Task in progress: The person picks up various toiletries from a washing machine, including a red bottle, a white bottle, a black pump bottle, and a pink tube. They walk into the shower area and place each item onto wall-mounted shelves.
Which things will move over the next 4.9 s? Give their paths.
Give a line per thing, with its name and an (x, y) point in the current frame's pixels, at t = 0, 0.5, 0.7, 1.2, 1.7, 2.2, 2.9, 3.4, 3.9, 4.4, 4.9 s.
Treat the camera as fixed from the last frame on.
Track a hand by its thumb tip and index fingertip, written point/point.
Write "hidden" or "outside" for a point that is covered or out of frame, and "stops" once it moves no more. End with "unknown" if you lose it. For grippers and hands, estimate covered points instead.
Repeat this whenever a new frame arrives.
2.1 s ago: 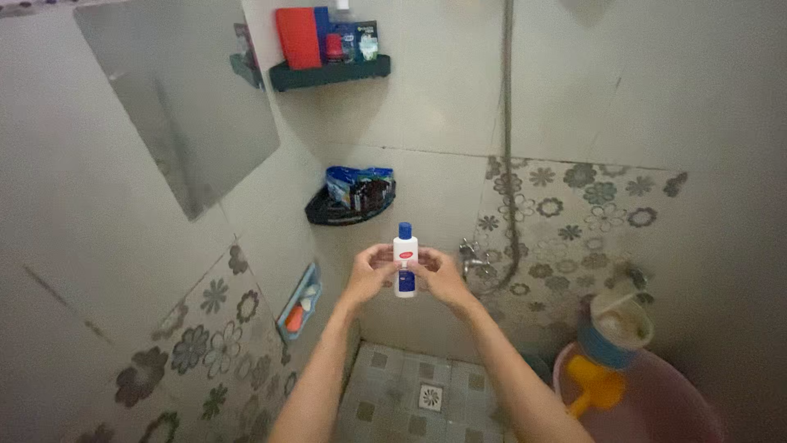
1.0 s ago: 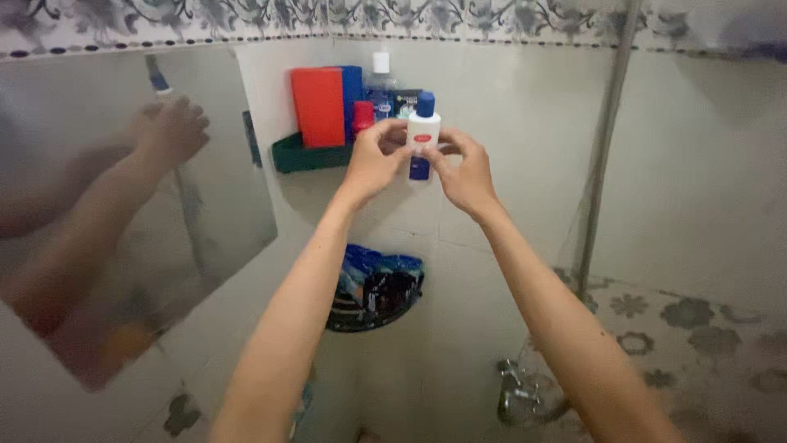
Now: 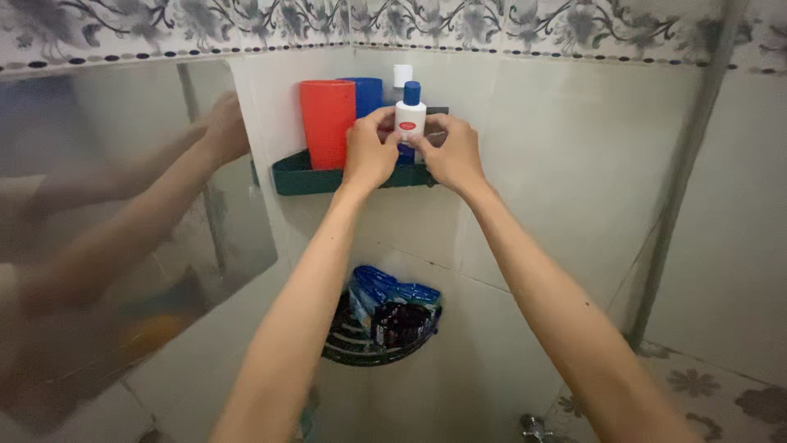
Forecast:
left hand: (399, 132)/(401, 111) (401, 139)/(396, 126) (401, 139)/(397, 128) (372, 135)/(376, 125) (430, 232)/(432, 221) (439, 299)/(441, 289) (458, 355)/(464, 338) (539, 438)/(548, 420) outside outside unknown
right hand: (413, 136)/(420, 124) (416, 142)/(427, 128) (412, 145)/(427, 125) (419, 147)/(437, 128) (451, 222)/(451, 211) (461, 299)/(457, 281) (489, 370)/(490, 352) outside/(578, 442) outside outside unknown

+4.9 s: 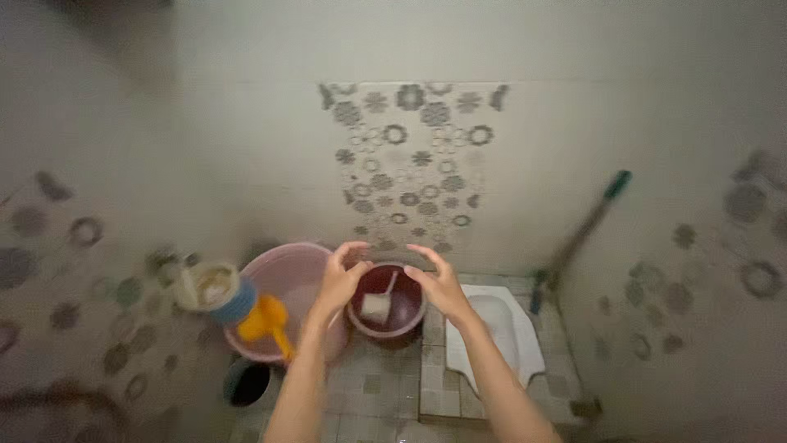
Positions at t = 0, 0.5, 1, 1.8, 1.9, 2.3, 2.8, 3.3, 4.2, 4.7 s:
left hand: (365, 266)/(367, 251) (467, 266)/(476, 252) (558, 294)/(568, 284) outside outside outside outside outside outside outside
right hand: (407, 270)/(408, 251) (498, 293)/(506, 273) (591, 325)/(607, 315) outside outside outside outside outside outside outside

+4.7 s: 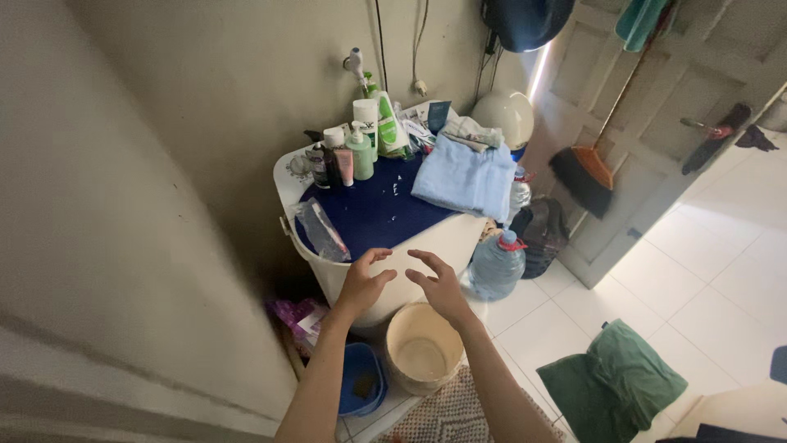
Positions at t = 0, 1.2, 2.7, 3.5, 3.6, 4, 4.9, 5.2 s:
black pump bottle with purple label: (321, 165) (321, 165) (321, 165) (323, 164) (320, 163) (309, 148) (319, 142) (322, 148)
left hand: (393, 273)/(389, 253) (392, 178)/(386, 170) (337, 159)/(326, 154) (317, 150)/(308, 138) (318, 148)/(302, 136) (333, 143)/(306, 132) (345, 128)/(325, 126) (346, 134)/(328, 130)
right hand: (409, 272)/(410, 253) (408, 177)/(405, 166) (359, 149)/(353, 145) (317, 137)/(322, 134) (314, 130)/(316, 127) (305, 102)/(300, 105) (339, 119)/(325, 119) (346, 120)/(327, 121)

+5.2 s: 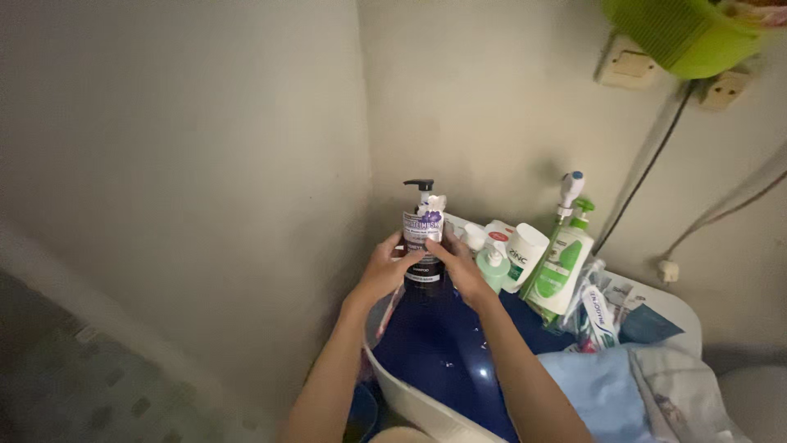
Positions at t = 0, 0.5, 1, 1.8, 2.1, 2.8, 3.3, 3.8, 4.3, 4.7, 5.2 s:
black pump bottle with purple label: (423, 240) (380, 263) (229, 327) outside outside outside outside outside outside outside outside
left hand: (421, 254)/(418, 234) (371, 276)/(367, 254) (199, 354)/(193, 322) outside outside outside outside outside outside outside outside
right hand: (430, 243)/(431, 224) (382, 259)/(379, 244) (204, 334)/(211, 313) outside outside outside outside outside outside outside outside

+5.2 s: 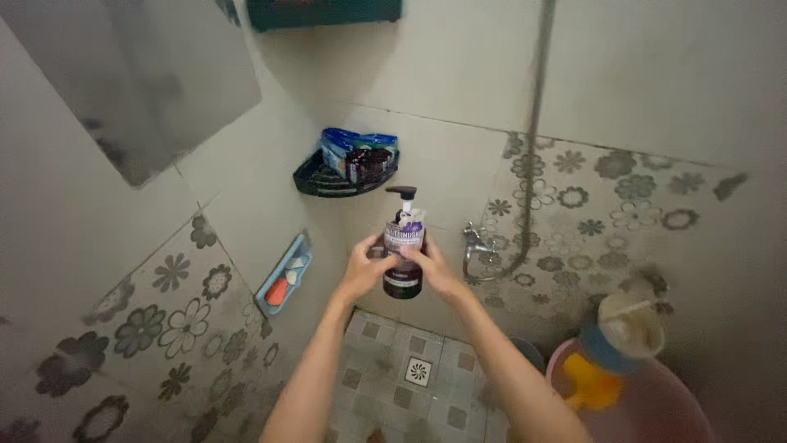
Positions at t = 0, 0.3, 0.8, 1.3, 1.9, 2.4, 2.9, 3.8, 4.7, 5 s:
black pump bottle with purple label: (403, 251) (373, 189) (326, 144) (317, 131) (314, 147) (314, 149) (317, 141) (317, 141) hidden hidden
left hand: (395, 258)/(391, 239) (371, 199)/(361, 182) (322, 157)/(310, 146) (315, 148)/(299, 138) (312, 162)/(295, 153) (317, 159)/(295, 150) (307, 164)/(287, 151) (266, 204)/(259, 200) outside outside
right hand: (406, 247)/(406, 229) (372, 192)/(373, 178) (321, 154)/(335, 136) (314, 144)/(327, 122) (319, 160)/(315, 139) (323, 161)/(311, 154) (337, 147)/(328, 115) (298, 187)/(285, 179) (224, 419)/(203, 432) outside

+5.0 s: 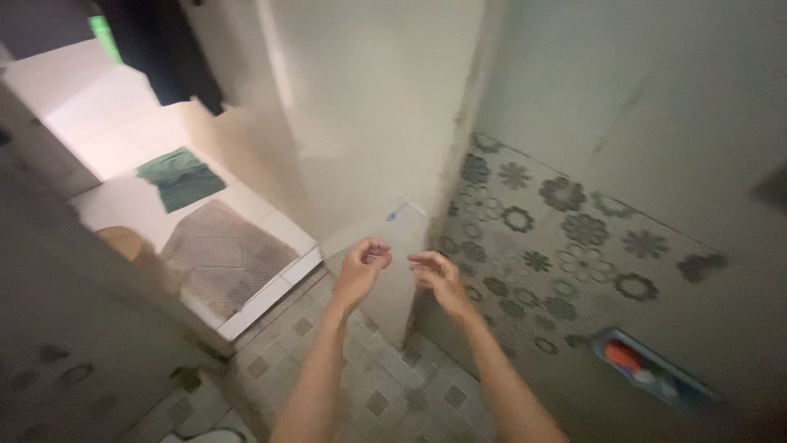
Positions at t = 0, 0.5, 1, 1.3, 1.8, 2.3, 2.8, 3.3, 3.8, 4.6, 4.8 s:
left hand: (381, 260)/(385, 250) (260, 258)/(258, 243) (238, 218)/(232, 208) (236, 191)/(231, 183) (219, 160)/(215, 156) (154, 129)/(148, 125) (109, 117)/(102, 113) (56, 81)/(49, 79) outside outside outside
right hand: (417, 267)/(411, 259) (312, 258)/(307, 234) (285, 206)/(280, 198) (275, 184)/(270, 177) (249, 153)/(246, 141) (186, 120)/(186, 115) (137, 98)/(138, 95) (76, 65)/(70, 64) (16, 59)/(6, 61) outside outside

